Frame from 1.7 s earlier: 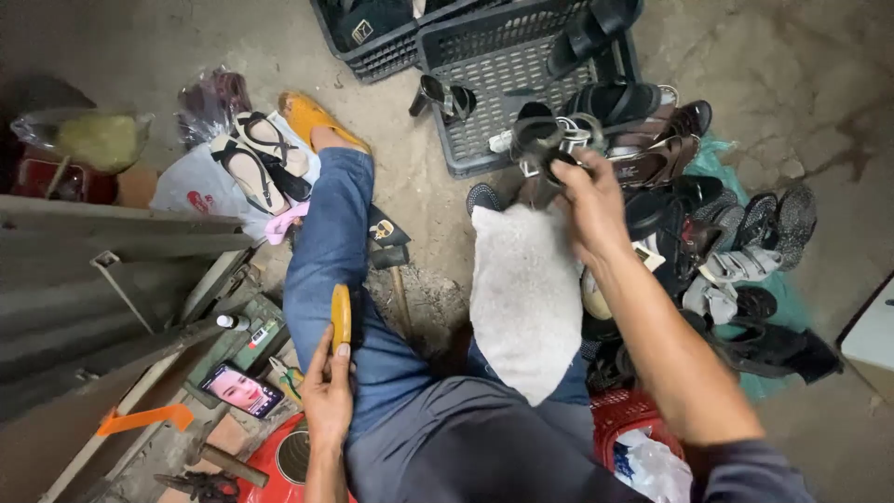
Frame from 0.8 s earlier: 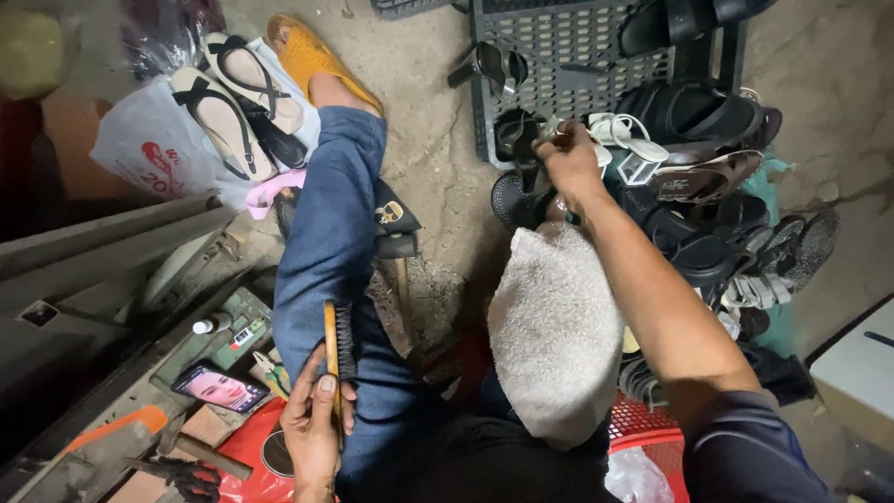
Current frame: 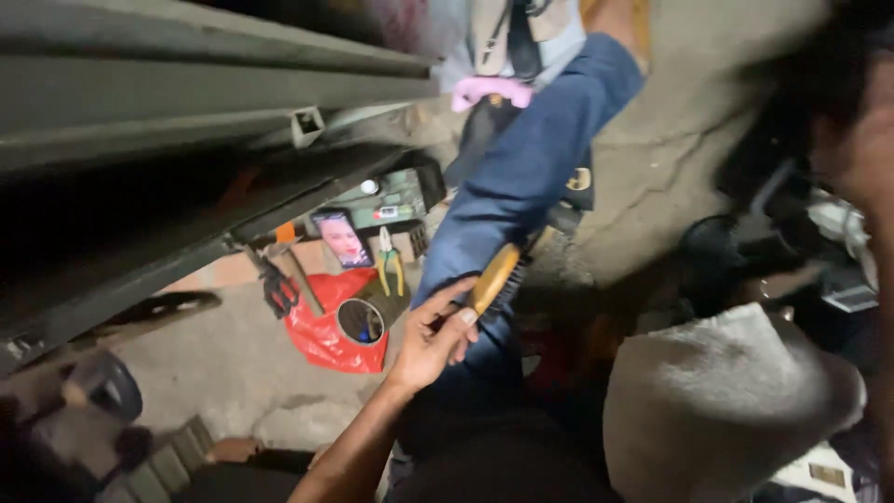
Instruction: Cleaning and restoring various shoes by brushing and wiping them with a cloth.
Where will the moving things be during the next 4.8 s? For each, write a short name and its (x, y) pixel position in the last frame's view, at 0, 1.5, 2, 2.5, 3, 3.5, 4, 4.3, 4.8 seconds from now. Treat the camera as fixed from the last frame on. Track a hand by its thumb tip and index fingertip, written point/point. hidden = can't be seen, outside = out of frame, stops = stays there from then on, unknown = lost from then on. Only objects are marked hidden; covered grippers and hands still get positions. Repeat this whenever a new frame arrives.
yellow wooden shoe brush: (497, 279) outside outside (684, 448) outside outside outside outside (717, 498)
left hand: (471, 313)/(476, 281) outside/(683, 483) outside (641, 460)/(666, 439) outside outside outside outside outside/(705, 483)
right hand: (819, 119)/(877, 51) outside outside outside outside outside outside outside outside

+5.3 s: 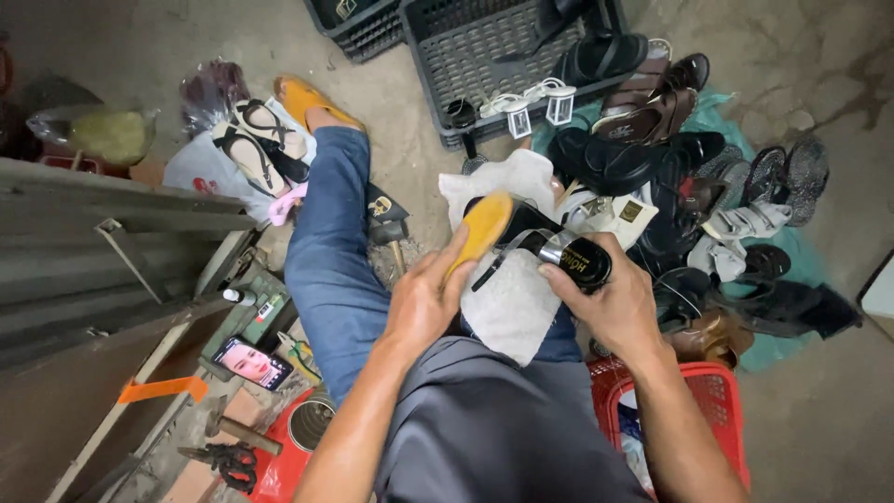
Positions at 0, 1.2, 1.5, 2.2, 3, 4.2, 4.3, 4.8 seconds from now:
yellow wooden shoe brush: (479, 235) (503, 250) (502, 245) (512, 259) (501, 255) (570, 306) (558, 289) (489, 231)
black high-heeled sandal with clear straps: (548, 242) (534, 254) (530, 260) (543, 262) (542, 260) (536, 247) (538, 249) (564, 244)
left hand: (474, 268)/(467, 226) (488, 283)/(491, 245) (491, 278)/(494, 241) (494, 294)/(502, 256) (488, 285)/(490, 248) (541, 348)/(548, 320) (524, 330)/(528, 308) (478, 269)/(472, 230)
right hand: (542, 267)/(575, 245) (533, 282)/(551, 257) (536, 293)/(548, 252) (556, 290)/(563, 267) (554, 287)/(572, 284) (570, 290)/(585, 244) (555, 296)/(576, 258) (558, 276)/(575, 266)

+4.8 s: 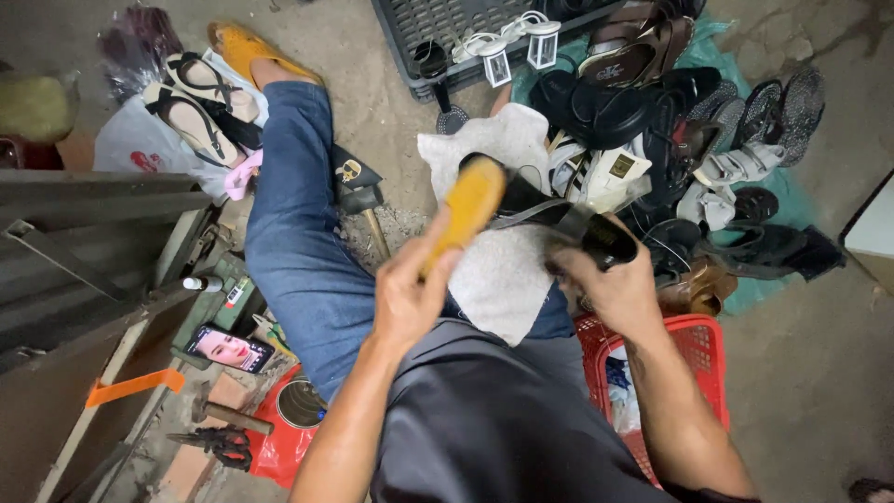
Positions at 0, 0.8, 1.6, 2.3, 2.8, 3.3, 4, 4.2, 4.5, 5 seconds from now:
yellow wooden shoe brush: (467, 210) (488, 239) (447, 185) (437, 227) (449, 230) (501, 277) (518, 270) (509, 261) (525, 272) (536, 263)
black high-heeled sandal with clear straps: (552, 217) (543, 221) (537, 225) (509, 227) (503, 219) (481, 236) (473, 242) (479, 234) (497, 214) (510, 207)
left hand: (457, 253)/(448, 209) (470, 275)/(459, 236) (422, 225)/(426, 196) (437, 267)/(419, 227) (443, 269)/(434, 228) (477, 318)/(480, 275) (492, 312)/(494, 271) (480, 310)/(480, 270) (504, 316)/(504, 265) (520, 303)/(518, 251)
right hand: (546, 254)/(564, 241) (629, 211)/(566, 232) (614, 222)/(567, 231) (576, 223)/(535, 237) (515, 262)/(523, 244) (527, 271)/(535, 232) (530, 272)/(536, 220) (543, 269)/(552, 206) (555, 247)/(551, 199) (601, 214)/(568, 200)

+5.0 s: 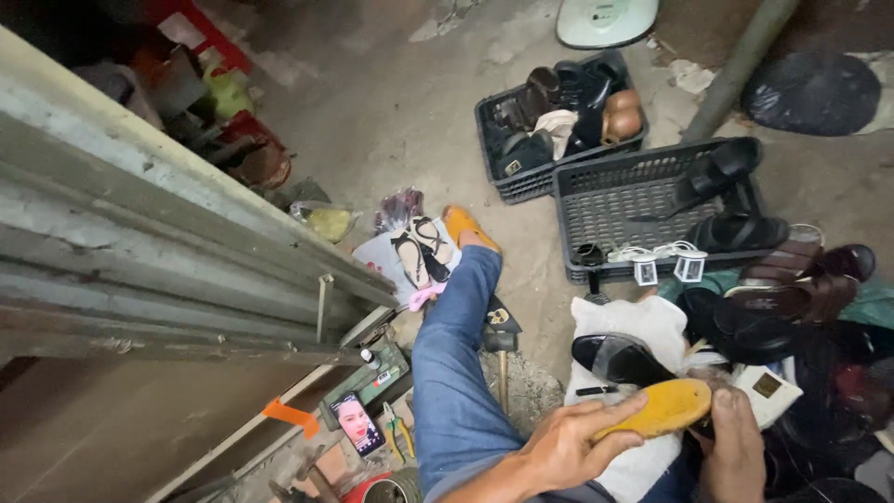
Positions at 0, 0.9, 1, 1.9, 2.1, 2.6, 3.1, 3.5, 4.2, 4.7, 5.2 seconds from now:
yellow wooden shoe brush: (657, 411) (603, 373) (581, 355) (639, 388) (689, 438) (676, 412) (660, 413) (594, 377) (435, 356) (431, 355) (428, 369)
black high-heeled sandal with clear straps: (640, 367) (658, 395) (652, 396) (692, 412) (665, 392) (652, 381) (650, 382) (647, 401) (598, 213) (573, 219) hidden
left hand: (636, 442)/(641, 395) (591, 392)/(596, 360) (574, 379)/(573, 348) (622, 410)/(634, 373) (650, 467)/(662, 418) (625, 440)/(643, 398) (619, 446)/(633, 401) (573, 412)/(576, 401) (429, 377)/(424, 362) (423, 372)/(418, 358) (417, 386)/(416, 373)
right hand: (728, 397)/(697, 379) (674, 426)/(691, 419) (671, 428)/(683, 422) (784, 412)/(732, 377) (809, 401)/(714, 359) (809, 416)/(711, 352) (783, 424)/(700, 351) (680, 397)/(690, 352) (597, 231)/(581, 211) (574, 238)/(554, 231) (577, 241)/(555, 236)

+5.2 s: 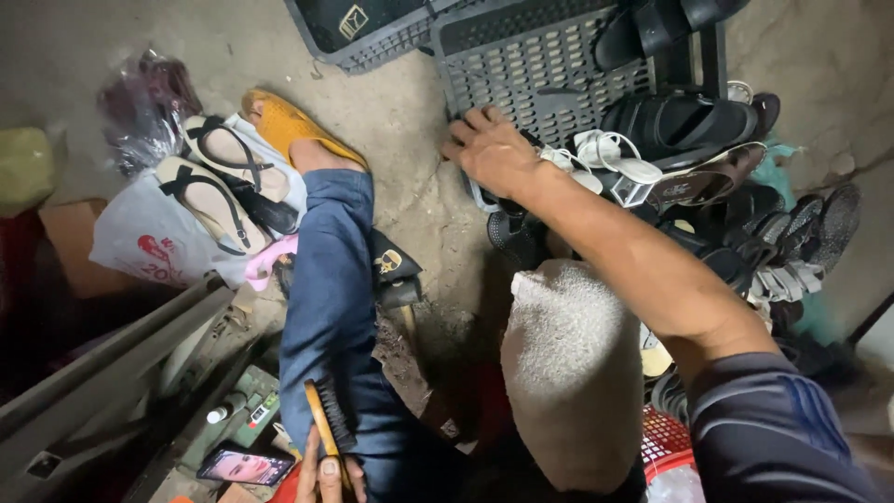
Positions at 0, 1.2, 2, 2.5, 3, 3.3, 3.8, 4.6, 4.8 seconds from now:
yellow wooden shoe brush: (328, 419) (340, 422) (334, 417) (341, 417) (350, 421) (467, 431) outside (567, 428) (602, 428)
black platform sandal with thin straps: (688, 270) (688, 270) (688, 270) (682, 264) (839, 388) (651, 451) (605, 412) (625, 435) (627, 429)
left hand: (325, 464)/(313, 427) (348, 469)/(327, 434) (345, 458)/(318, 429) (351, 457)/(325, 427) (361, 461)/(333, 428) (464, 475)/(446, 442) outside (561, 463)/(542, 431) (578, 482)/(551, 445)
right hand: (485, 160)/(450, 150) (625, 417)/(620, 388) (711, 315)/(728, 293) (712, 268)/(730, 265) (876, 411)/(890, 376) (667, 483)/(713, 459) (628, 480)/(664, 466) (636, 473)/(675, 418) (642, 471)/(681, 419)

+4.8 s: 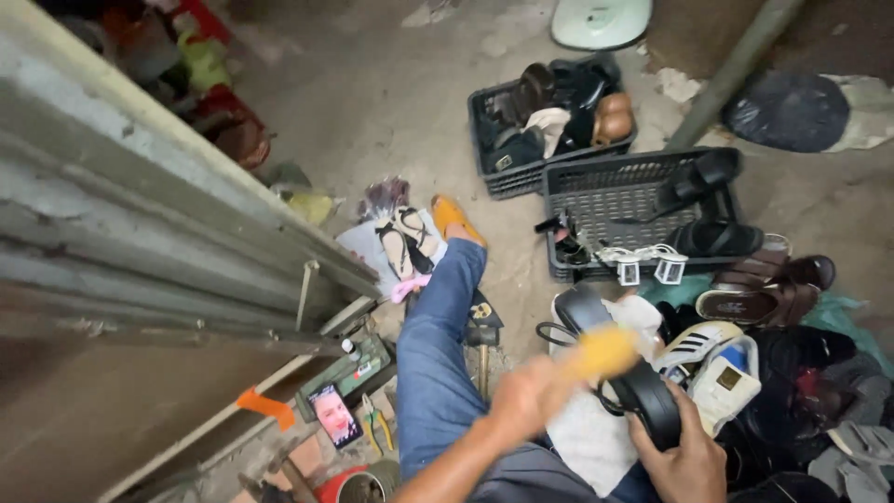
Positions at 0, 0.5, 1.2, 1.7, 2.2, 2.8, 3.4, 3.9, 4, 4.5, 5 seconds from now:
yellow wooden shoe brush: (598, 356) (602, 367) (585, 368) (581, 376) (581, 375) (575, 401) (576, 383) (578, 383) (574, 378) (595, 397) (572, 344)
black platform sandal with thin straps: (617, 363) (623, 377) (631, 384) (624, 384) (617, 381) (608, 365) (606, 366) (615, 372) (624, 373) (626, 383) (643, 405)
left hand: (574, 389)/(561, 376) (584, 389)/(591, 354) (564, 396)/(569, 359) (564, 401)/(568, 365) (562, 403)/(566, 367) (555, 418)/(565, 386) (562, 405)/(571, 362) (565, 409)/(569, 364) (560, 403)/(563, 360) (579, 420)/(589, 379) (561, 368)/(564, 334)
right hand: (634, 422)/(669, 382) (663, 408)/(676, 377) (678, 410)/(683, 385) (664, 413)/(682, 382) (615, 457)/(659, 387) (595, 442)/(658, 377) (592, 438)/(632, 367) (604, 438)/(640, 365) (613, 442)/(646, 367) (624, 455)/(649, 383) (649, 484)/(665, 395)

